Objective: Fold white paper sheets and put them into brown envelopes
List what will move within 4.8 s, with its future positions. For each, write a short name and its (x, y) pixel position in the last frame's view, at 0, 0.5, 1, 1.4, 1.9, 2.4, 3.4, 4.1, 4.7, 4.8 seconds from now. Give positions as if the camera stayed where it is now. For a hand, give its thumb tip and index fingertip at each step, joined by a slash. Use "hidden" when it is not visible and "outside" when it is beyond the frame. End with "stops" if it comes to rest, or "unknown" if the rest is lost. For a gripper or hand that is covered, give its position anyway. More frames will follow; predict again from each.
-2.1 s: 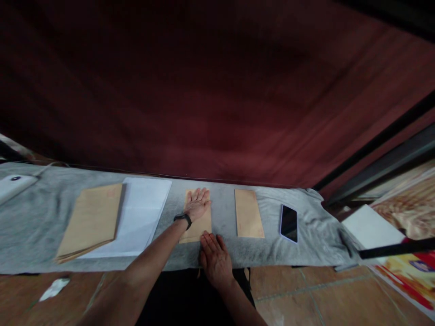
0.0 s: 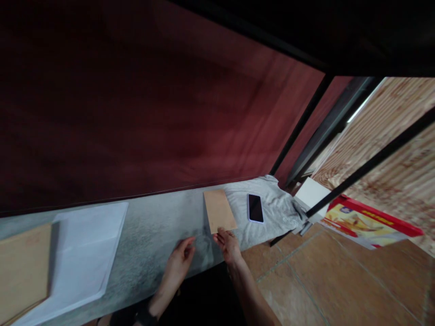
white paper sheet: (78, 255) (78, 255) (78, 255) (78, 255) (78, 255) (78, 255) (75, 260) (79, 261) (164, 243) (164, 241)
left hand: (193, 247)/(195, 240) (211, 238)/(216, 226) (213, 239)/(216, 228) (212, 238)/(216, 231) (212, 238)/(217, 231) (211, 241)/(216, 233) (96, 294)/(94, 289) (118, 271)/(126, 269) (187, 264)/(189, 258) (179, 261)/(180, 250)
right hand: (218, 229)/(220, 233) (220, 225)/(218, 233) (229, 225)/(226, 227) (233, 227)/(232, 219) (233, 229)/(233, 220) (231, 230)/(233, 219) (193, 251)/(192, 237) (195, 249)/(192, 237) (196, 239)/(195, 228) (197, 240)/(195, 228)

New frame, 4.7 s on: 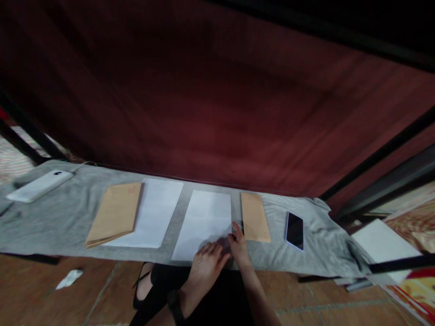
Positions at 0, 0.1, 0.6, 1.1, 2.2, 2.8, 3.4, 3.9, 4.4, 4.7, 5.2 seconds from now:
white paper sheet: (206, 225) (206, 223) (207, 224) (207, 224) (207, 223) (206, 224) (207, 224) (208, 218) stops
left hand: (222, 252)/(223, 248) (216, 246)/(216, 237) (205, 221)/(209, 208) (195, 214)/(192, 203) (182, 258)/(193, 243) (181, 257)/(187, 252) (187, 227)/(187, 228) (191, 212)/(188, 215) (192, 206)/(189, 209) stops
right hand: (230, 233)/(231, 223) (231, 234)/(231, 223) (209, 214)/(208, 206) (222, 209)/(226, 200) (222, 260)/(222, 239) (229, 254)/(222, 250) (229, 234)/(226, 238) (228, 223)/(231, 227) (229, 215)/(233, 219) (229, 213)/(233, 214) (217, 215)/(219, 206)

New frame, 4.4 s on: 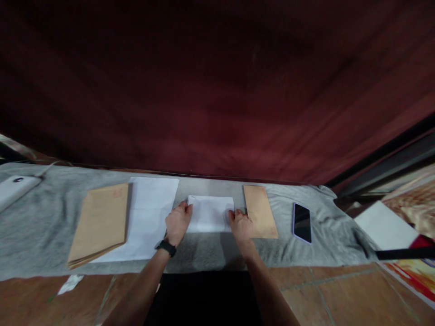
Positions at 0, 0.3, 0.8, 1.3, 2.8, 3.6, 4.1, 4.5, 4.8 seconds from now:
left hand: (190, 206)/(187, 210) (191, 205)/(186, 207) (191, 205)/(186, 206) (191, 205)/(187, 204) (209, 222)/(212, 210) (203, 213)/(202, 200) (212, 212)/(213, 200) (202, 212)/(201, 198) (202, 212)/(201, 199)
right hand: (232, 213)/(236, 216) (232, 211)/(236, 211) (219, 215)/(220, 204) (217, 218)/(220, 206) (210, 211)/(210, 202) (217, 211)/(222, 200) (220, 212)/(224, 201) (220, 212)/(225, 201) (214, 210)/(217, 199)

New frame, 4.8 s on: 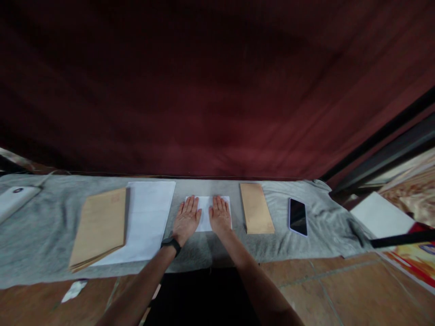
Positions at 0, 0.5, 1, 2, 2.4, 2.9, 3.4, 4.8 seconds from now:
left hand: (200, 212)/(198, 199) (199, 212)/(199, 199) (200, 212)/(197, 200) (191, 224)/(186, 211) (193, 224)/(189, 210) stops
right hand: (211, 209)/(214, 199) (209, 212)/(214, 200) (219, 215)/(224, 203) (219, 215)/(225, 203) (220, 216)/(225, 204) (211, 221)/(213, 208) (213, 227)/(216, 213) (209, 222)/(212, 210)

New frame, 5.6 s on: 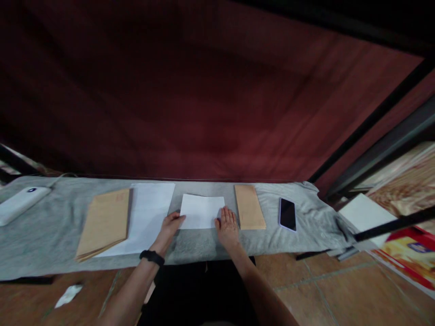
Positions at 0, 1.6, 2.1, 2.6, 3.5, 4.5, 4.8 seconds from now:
left hand: (186, 217)/(182, 217) (187, 219)/(184, 206) (189, 220)/(189, 207) (204, 232)/(207, 219) (195, 223)/(192, 209) stops
right hand: (216, 222)/(221, 209) (228, 229)/(228, 217) (206, 225)/(206, 214) (207, 218)/(204, 210) (215, 220)/(219, 208) (205, 223)/(207, 212) (207, 228)/(209, 215)

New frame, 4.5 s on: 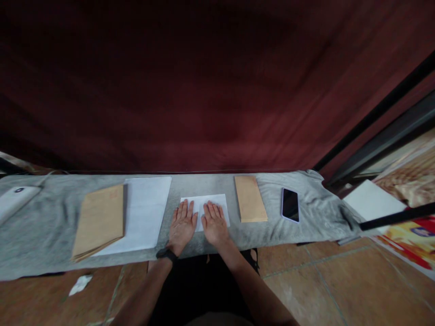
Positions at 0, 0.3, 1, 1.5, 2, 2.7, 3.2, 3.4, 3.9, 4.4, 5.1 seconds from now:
left hand: (195, 215)/(192, 203) (196, 216)/(192, 203) (192, 224)/(187, 210) (202, 238)/(198, 220) (200, 236)/(199, 221) (201, 212)/(200, 201) (199, 213)/(201, 201) (201, 213)/(201, 201) (201, 214)/(198, 202) (196, 216)/(191, 204) (198, 220)/(193, 207)
right hand: (204, 217)/(206, 206) (206, 222)/(208, 209) (220, 224)/(222, 210) (220, 224)/(222, 210) (207, 226)/(207, 214) (208, 223)/(207, 211) (205, 210)/(204, 200) (206, 210)/(207, 200) (211, 212)/(216, 199) (216, 215)/(221, 202) (216, 215)/(222, 202)

